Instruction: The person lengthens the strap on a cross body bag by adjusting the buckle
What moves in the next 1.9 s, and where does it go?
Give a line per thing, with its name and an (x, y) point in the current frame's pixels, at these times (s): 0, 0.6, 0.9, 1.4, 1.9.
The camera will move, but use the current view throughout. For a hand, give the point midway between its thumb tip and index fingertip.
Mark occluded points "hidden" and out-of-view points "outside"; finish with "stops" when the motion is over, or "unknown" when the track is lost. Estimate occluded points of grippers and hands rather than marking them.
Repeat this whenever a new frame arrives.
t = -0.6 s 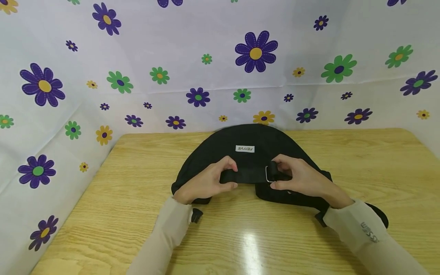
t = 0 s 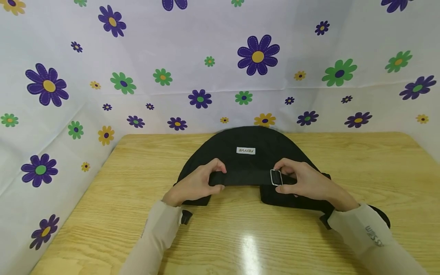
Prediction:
black crossbody bag strap with metal buckle: (274, 177) (277, 183) (274, 193) (281, 206) (288, 208)
left hand: (226, 179) (222, 183) (220, 185) (211, 189) (207, 194)
right hand: (274, 179) (277, 185) (277, 193) (295, 194) (329, 197)

